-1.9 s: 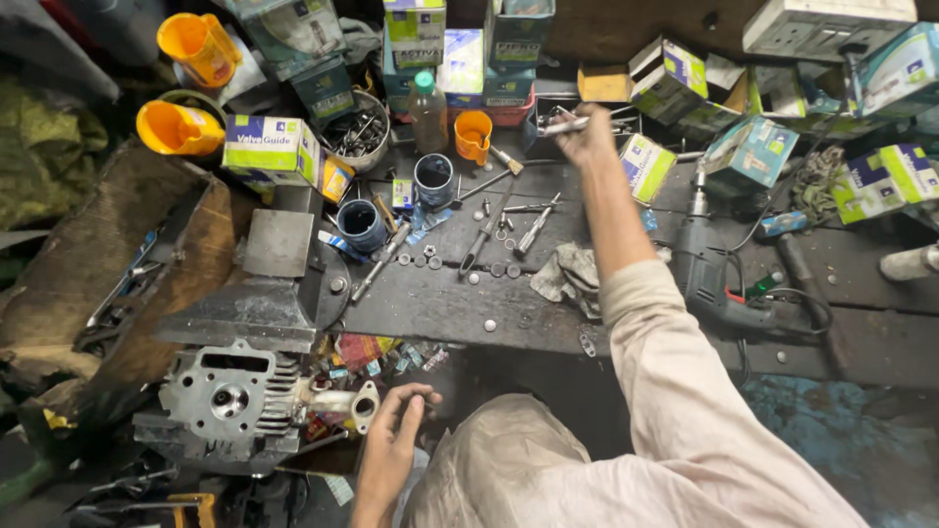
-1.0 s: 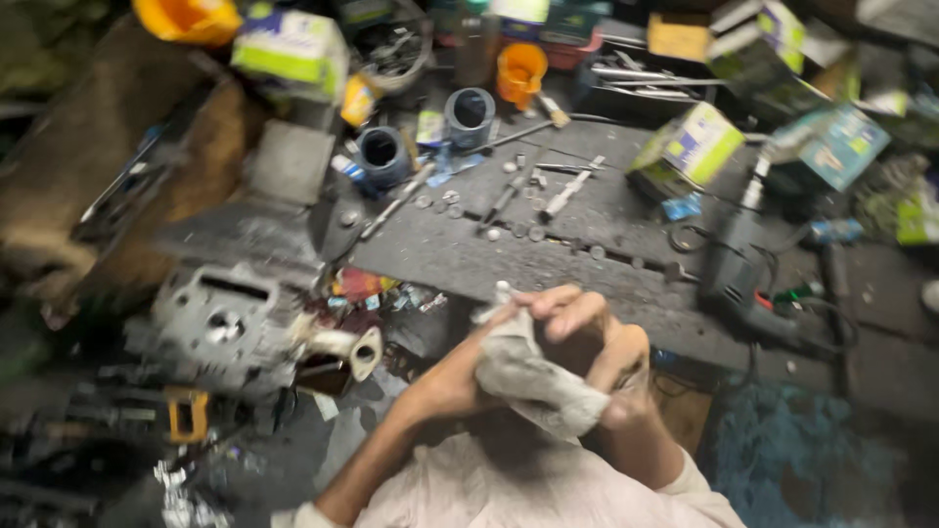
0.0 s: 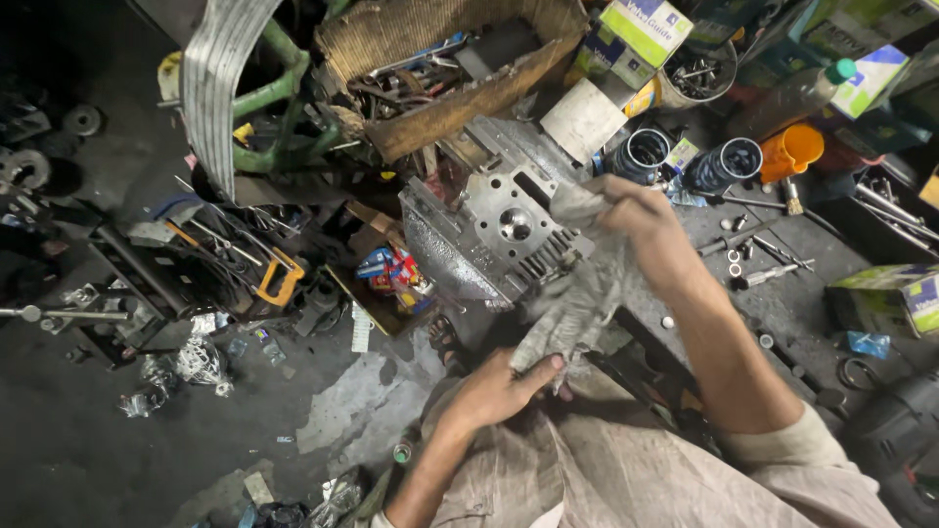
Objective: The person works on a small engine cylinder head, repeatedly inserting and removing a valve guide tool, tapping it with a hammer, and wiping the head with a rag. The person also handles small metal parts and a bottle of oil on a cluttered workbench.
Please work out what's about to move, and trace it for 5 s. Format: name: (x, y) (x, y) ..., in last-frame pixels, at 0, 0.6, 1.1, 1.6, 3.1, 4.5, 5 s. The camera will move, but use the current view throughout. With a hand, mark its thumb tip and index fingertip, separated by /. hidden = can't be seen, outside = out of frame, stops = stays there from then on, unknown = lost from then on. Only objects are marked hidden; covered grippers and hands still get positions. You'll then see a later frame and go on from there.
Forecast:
dirty grey rag: (575, 293) (562, 344) (541, 368) (596, 373) (633, 371) (646, 358) (688, 351)
left hand: (561, 368)/(559, 374) (547, 382)/(553, 357) (529, 408)/(521, 406) (581, 346)/(606, 367) (680, 403)/(704, 360) (669, 390)/(660, 362) (676, 360)/(703, 347)
right hand: (576, 216)/(552, 201) (583, 285)/(542, 242) (527, 269)/(527, 254) (621, 403)/(627, 351) (674, 365)/(638, 346) (685, 351)/(663, 334) (766, 340)/(759, 333)

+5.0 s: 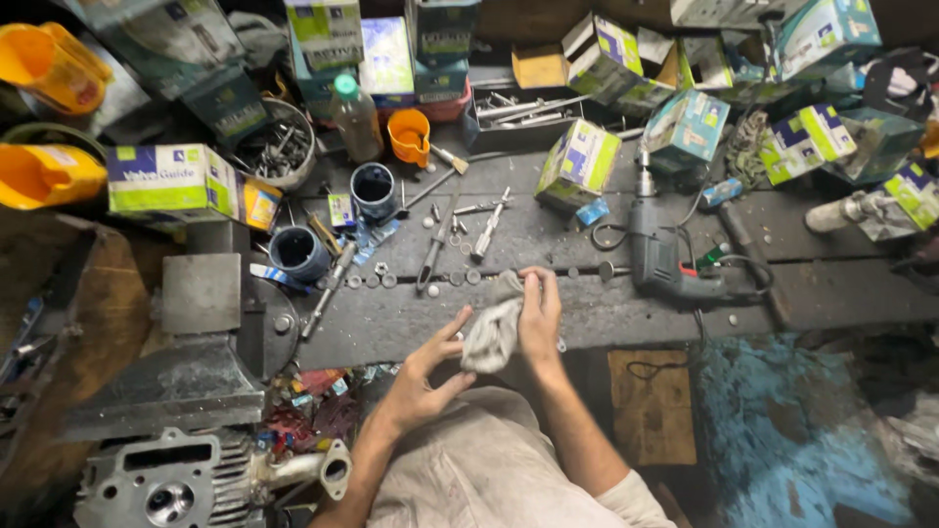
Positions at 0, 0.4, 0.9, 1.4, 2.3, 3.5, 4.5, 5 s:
dirty grey rag: (493, 329) (493, 295) stops
small steel engine valve: hidden (501, 100) (481, 82) (250, 332) (169, 489) (157, 496) (165, 492) (174, 490)
left hand: (467, 378)/(472, 351) (440, 377)/(444, 367) (402, 402)/(399, 397) (350, 464)/(331, 414) (269, 471)/(272, 441) (276, 477)/(275, 457) (286, 473)/(291, 483) (302, 464)/(302, 471)
right hand: (522, 280)/(516, 277) (497, 113)/(495, 109) (466, 94)/(489, 82) (263, 328)/(249, 298) (215, 452)/(153, 486) (233, 494)/(145, 499) (209, 487)/(164, 493) (210, 483)/(172, 488)

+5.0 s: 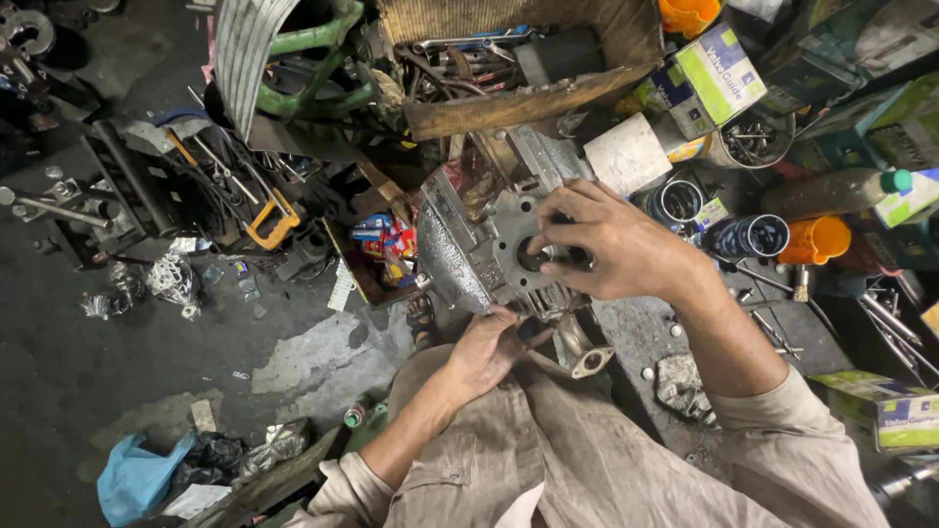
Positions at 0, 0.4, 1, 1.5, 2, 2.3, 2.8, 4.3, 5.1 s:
small steel engine valve: (534, 254) (534, 252) (532, 253) (533, 252) (725, 109) (644, 218) (501, 360) (570, 317) (664, 332)
left hand: (513, 313)/(510, 316) (513, 313)/(510, 317) (516, 311)/(511, 312) (512, 302)/(523, 295) (517, 294)/(520, 290) (462, 356)/(462, 341) (463, 366)/(473, 349) (538, 325)/(546, 332) (654, 339)/(662, 349)
right hand: (549, 277)/(538, 253) (549, 276)/(540, 252) (549, 274)/(537, 251) (552, 269)/(541, 249) (746, 121)/(729, 88) (664, 220)/(658, 194) (560, 386)/(539, 363) (776, 310)/(696, 238) (659, 389)/(657, 304)

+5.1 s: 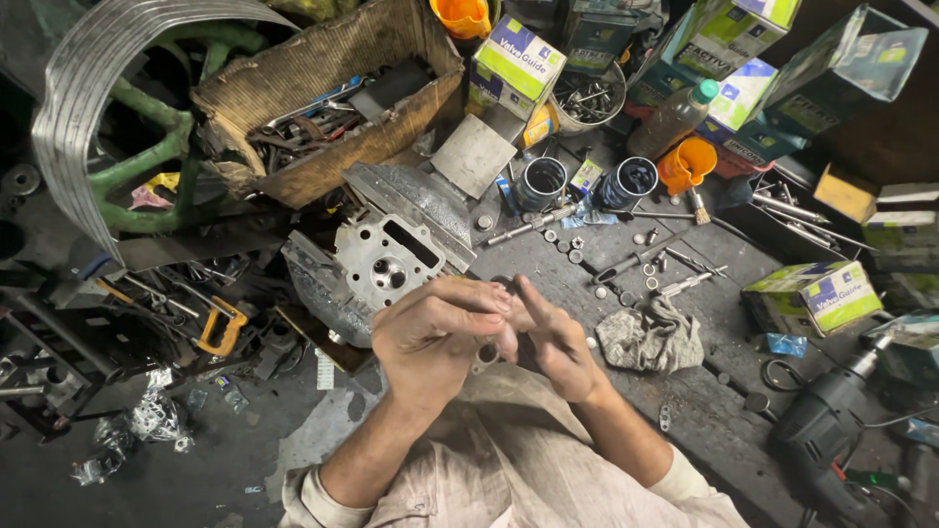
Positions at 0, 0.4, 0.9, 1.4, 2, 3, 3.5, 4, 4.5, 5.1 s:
small steel engine valve: (491, 305) (487, 295) (485, 309) (455, 332) (413, 329) (438, 317) (458, 324) (452, 328) (463, 321) (465, 314)
left hand: (491, 315)/(488, 322) (479, 310)/(469, 320) (488, 332)/(453, 325) (456, 342)/(428, 334) (414, 341)/(388, 341) (438, 346)/(420, 340) (445, 345)/(425, 339) (436, 347)/(418, 341) (469, 329)/(448, 332) (457, 327)/(435, 326)
right hand: (546, 356)/(524, 279) (506, 350)/(506, 288) (519, 288)/(526, 233) (550, 196)/(542, 178) (560, 247)/(535, 184) (534, 330)/(502, 253) (532, 351)/(482, 282) (501, 323)/(493, 300) (491, 304)/(491, 310) (539, 296)/(502, 257)

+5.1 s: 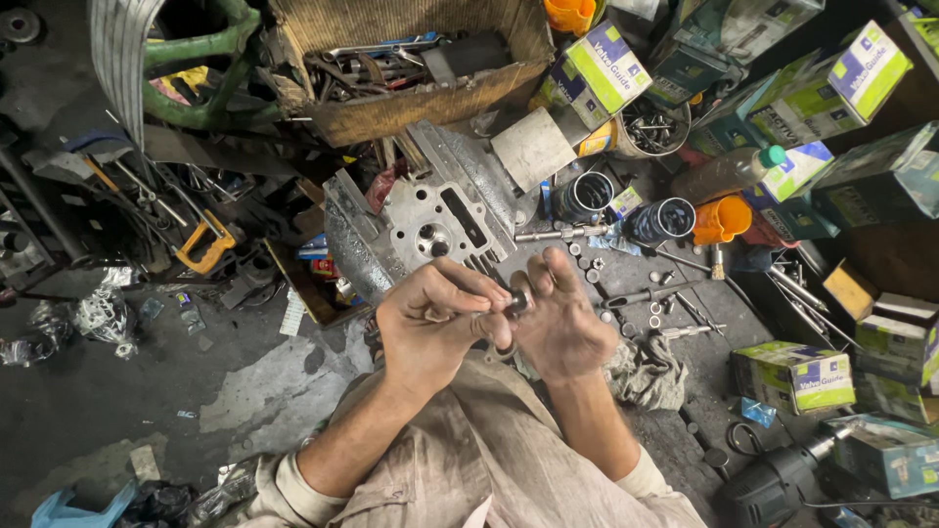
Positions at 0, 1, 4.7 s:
left hand: (497, 314)/(476, 307) (489, 328)/(464, 317) (349, 333)/(319, 324)
right hand: (580, 307)/(557, 259) (592, 367)/(570, 239) (445, 183)/(455, 144)

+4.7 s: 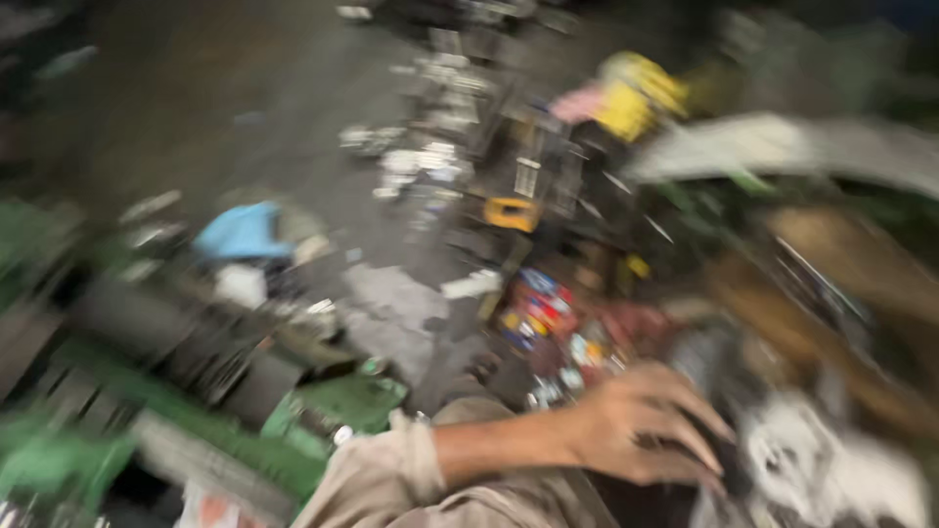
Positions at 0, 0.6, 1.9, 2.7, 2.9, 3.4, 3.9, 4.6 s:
small steel engine valve: hidden (670, 432) (706, 447) (722, 445) (727, 444) (737, 443) (786, 478) (784, 473)
thin dark metal rod tool: outside outside outside outside outside outside outside (626, 488)
left hand: (699, 482)/(701, 458) (657, 436)/(659, 417) (692, 456)/(694, 426) (729, 436)/(735, 434) (703, 405)/(686, 394) (755, 454)/(742, 429) (751, 507)/(782, 473) (699, 449)/(801, 493)
right hand: (853, 476)/(906, 470) (793, 477)/(827, 469) outside outside outside outside outside (650, 472)/(651, 468)

